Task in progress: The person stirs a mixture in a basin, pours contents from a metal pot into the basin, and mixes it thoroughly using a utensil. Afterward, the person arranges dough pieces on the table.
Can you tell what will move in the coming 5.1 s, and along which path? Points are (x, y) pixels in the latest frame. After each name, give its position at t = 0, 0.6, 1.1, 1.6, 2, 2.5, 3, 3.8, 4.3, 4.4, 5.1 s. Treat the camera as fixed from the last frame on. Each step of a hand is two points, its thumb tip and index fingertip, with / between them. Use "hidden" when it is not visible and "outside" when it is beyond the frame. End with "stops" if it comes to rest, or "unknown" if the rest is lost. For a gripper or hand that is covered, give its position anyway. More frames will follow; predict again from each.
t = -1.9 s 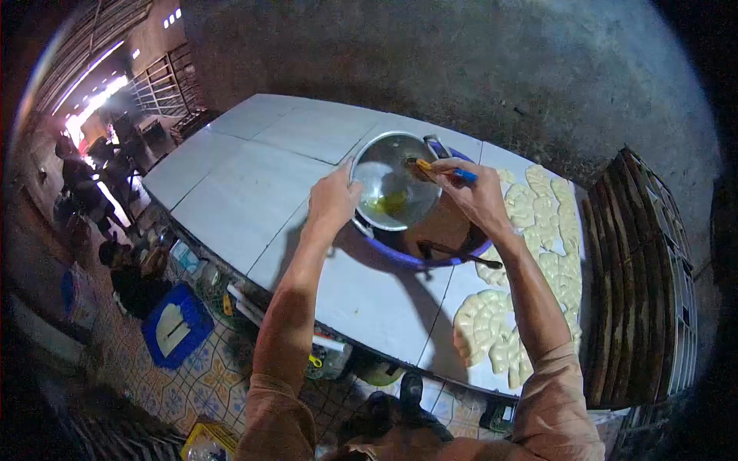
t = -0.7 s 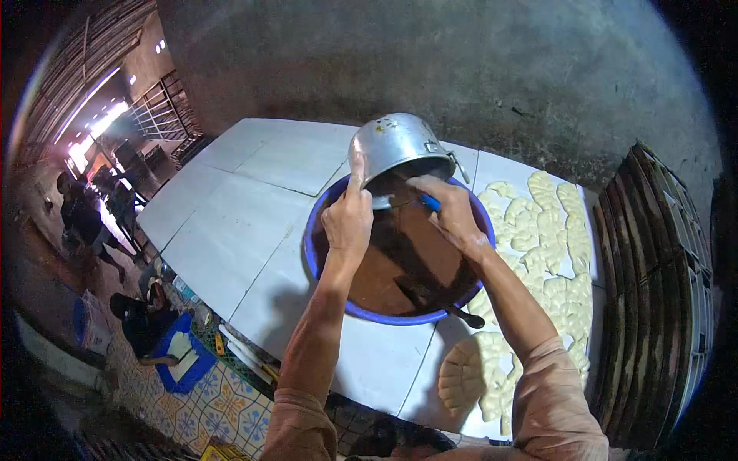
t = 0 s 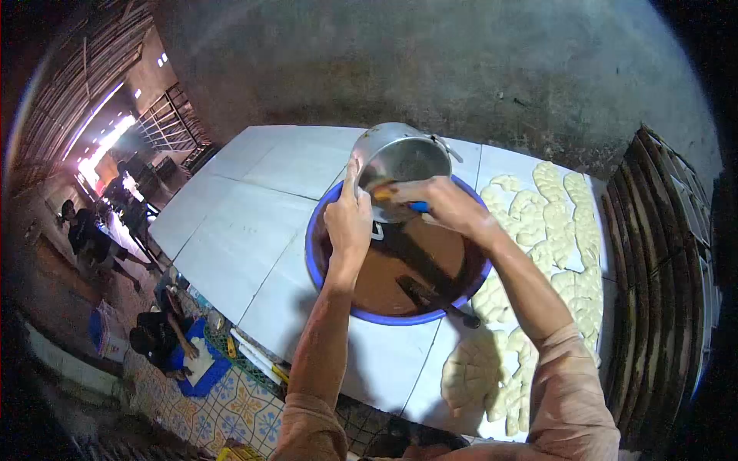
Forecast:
metal pot: (400, 169) (398, 166) (396, 170) (400, 178) (398, 173) (382, 184) (365, 200) (407, 349) outside outside (553, 401)
brush with blue and yellow handle: (395, 198) (419, 212) (425, 231) (398, 213) (406, 212) (427, 231) (444, 233) (470, 343) outside outside (561, 395)
left hand: (361, 194)/(350, 161) (363, 201)/(355, 168) (361, 200)/(353, 168) (363, 204)/(356, 171) (363, 203)/(355, 170) (350, 211)/(337, 178) (330, 222)/(318, 193) (340, 353)/(342, 350) outside outside (542, 405)/(541, 403)
right hand: (422, 213)/(401, 198) (449, 222)/(425, 208) (450, 250)/(428, 229) (427, 225)/(402, 210) (433, 228)/(413, 213) (434, 246)/(431, 234) (438, 244)/(440, 237) (477, 358)/(498, 329) outside outside outside

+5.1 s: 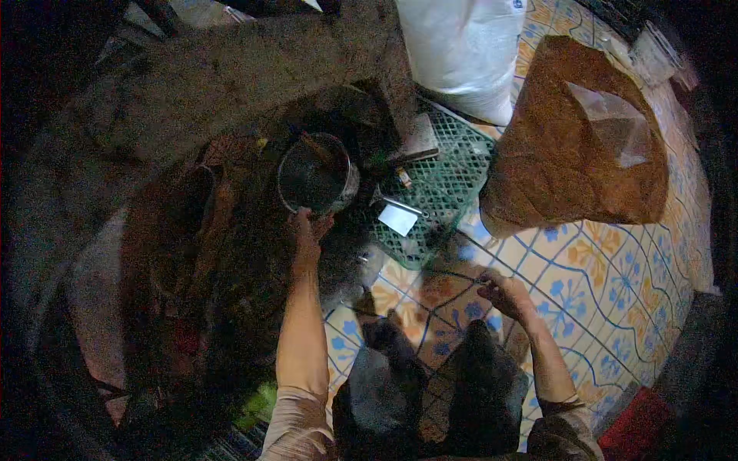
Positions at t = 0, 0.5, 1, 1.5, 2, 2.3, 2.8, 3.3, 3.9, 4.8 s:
clear plastic sheet: (349, 267) (349, 267) (340, 280) (348, 276) (307, 250) (318, 209) (320, 220) (326, 248) (343, 150) (310, 161)
clear plastic sheet: hidden hidden hidden hidden hidden (324, 183) (350, 133) (333, 136) hidden hidden
left hand: (306, 209)/(309, 208) (296, 215)/(299, 214) (312, 302)/(317, 297) (330, 299)/(331, 295) (322, 287)/(324, 274) (309, 235)/(312, 220) (297, 238)/(300, 227) (302, 258)/(305, 246) (326, 176)/(332, 159) (305, 197)/(284, 192)
right hand: (485, 291)/(484, 280) (427, 257)/(428, 245) (361, 277)/(360, 266) (357, 289)/(353, 275) (323, 292)/(314, 270) (318, 213)/(297, 176) (358, 109)/(352, 98) (301, 120)/(299, 117) (341, 94)/(335, 83) (284, 147)/(271, 139)

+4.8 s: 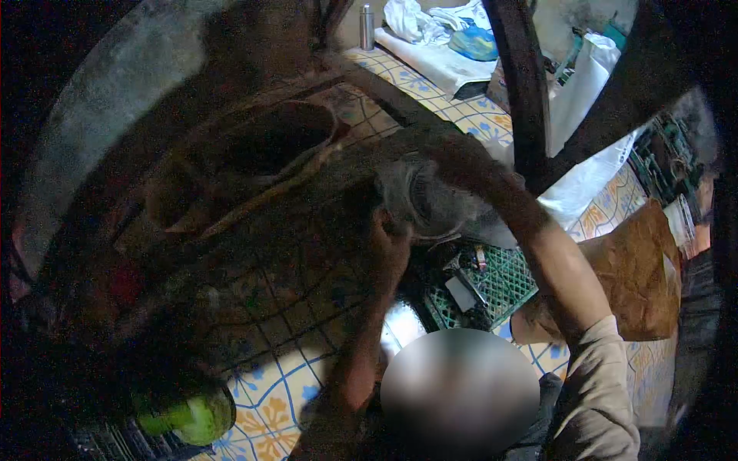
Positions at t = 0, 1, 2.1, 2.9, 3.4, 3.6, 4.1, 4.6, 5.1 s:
clear plastic sheet: (436, 194) (460, 177) hidden hidden hidden hidden hidden hidden hidden
left hand: (412, 225)/(383, 207) (408, 217)/(394, 169) outside unknown
right hand: (438, 164)/(425, 147) (503, 203)/(520, 167) (636, 441)/(605, 460) unknown

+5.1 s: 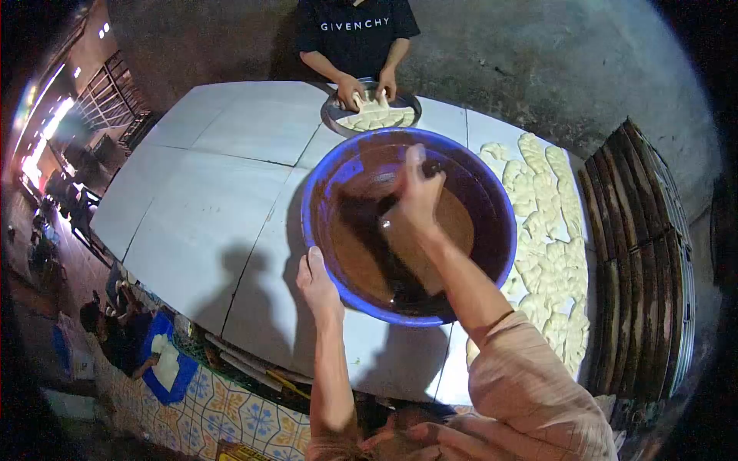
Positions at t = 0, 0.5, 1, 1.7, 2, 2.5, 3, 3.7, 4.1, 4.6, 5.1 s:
dark long-handled spatula: (404, 194) (412, 151) (411, 163) (360, 224) (422, 184) (413, 188) (442, 157) (367, 227) (378, 220) (367, 261) (425, 252)
right hand: (418, 159)/(412, 178) (420, 115)/(419, 123) (426, 117)/(415, 141) (346, 210)/(358, 222) (434, 144)/(431, 166) (412, 161)/(407, 180) (448, 119)/(446, 128) (354, 226)/(362, 231) (361, 215)/(365, 223) (356, 242)/(364, 249) (408, 235)/(409, 241)

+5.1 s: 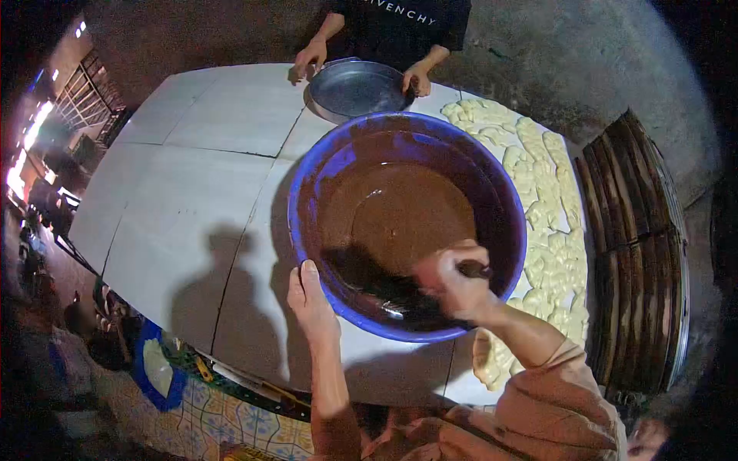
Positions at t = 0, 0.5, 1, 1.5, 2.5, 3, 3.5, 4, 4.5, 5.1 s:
purple plastic basin: (407, 227) (416, 221) (411, 227) (411, 226) (411, 223) (397, 216) (396, 212) (391, 210) (420, 223) (411, 226)
dark long-handled spatula: (450, 277) (362, 162) (382, 261) (459, 290) (435, 230) (363, 126) (295, 218) (423, 119) (491, 268) (486, 204)
left hand: (304, 264)/(317, 268) (305, 261)/(321, 258) (304, 266)/(317, 267) (304, 266)/(316, 269) (307, 263)/(316, 268) (307, 260)/(304, 237) (311, 261)/(311, 250) (310, 262)/(297, 241) (326, 249)/(308, 232) (326, 248)/(313, 230)
right hand: (425, 251)/(424, 255) (343, 163)/(357, 171) (360, 222)/(376, 234) (424, 267)/(425, 268) (417, 205)/(411, 225) (325, 71)/(327, 83) (259, 220)/(278, 238) (411, 54)/(414, 80) (552, 240)/(522, 262) (534, 152)/(517, 180)

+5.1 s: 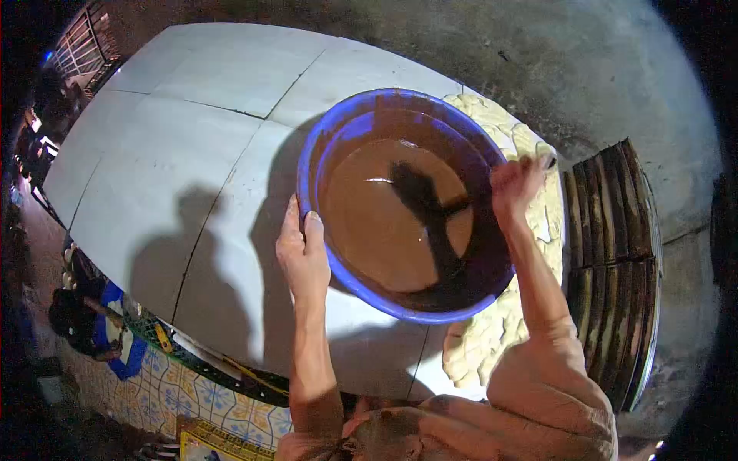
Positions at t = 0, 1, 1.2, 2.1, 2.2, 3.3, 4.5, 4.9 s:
purple plastic basin: (407, 205) (389, 204) (382, 202) (394, 206) (389, 206) (386, 199) (402, 200) (401, 198)
dark long-handled spatula: (484, 196) (443, 139) (499, 203) (455, 271) (486, 223) (505, 206) (412, 265) (411, 168)
left hand: (312, 216)/(300, 195) (288, 235)/(289, 248) (289, 236)/(288, 250) (292, 235)/(291, 246) (292, 237)/(291, 253) (293, 235)/(292, 252) (295, 238)/(295, 246) (293, 236)/(295, 243)
right hand: (541, 153)/(519, 178) (480, 87)/(466, 111) (559, 175)/(537, 193) (532, 237)/(501, 267) (542, 203)/(520, 226) (556, 162)/(539, 181) (401, 220)/(407, 228) (413, 144)/(406, 161)

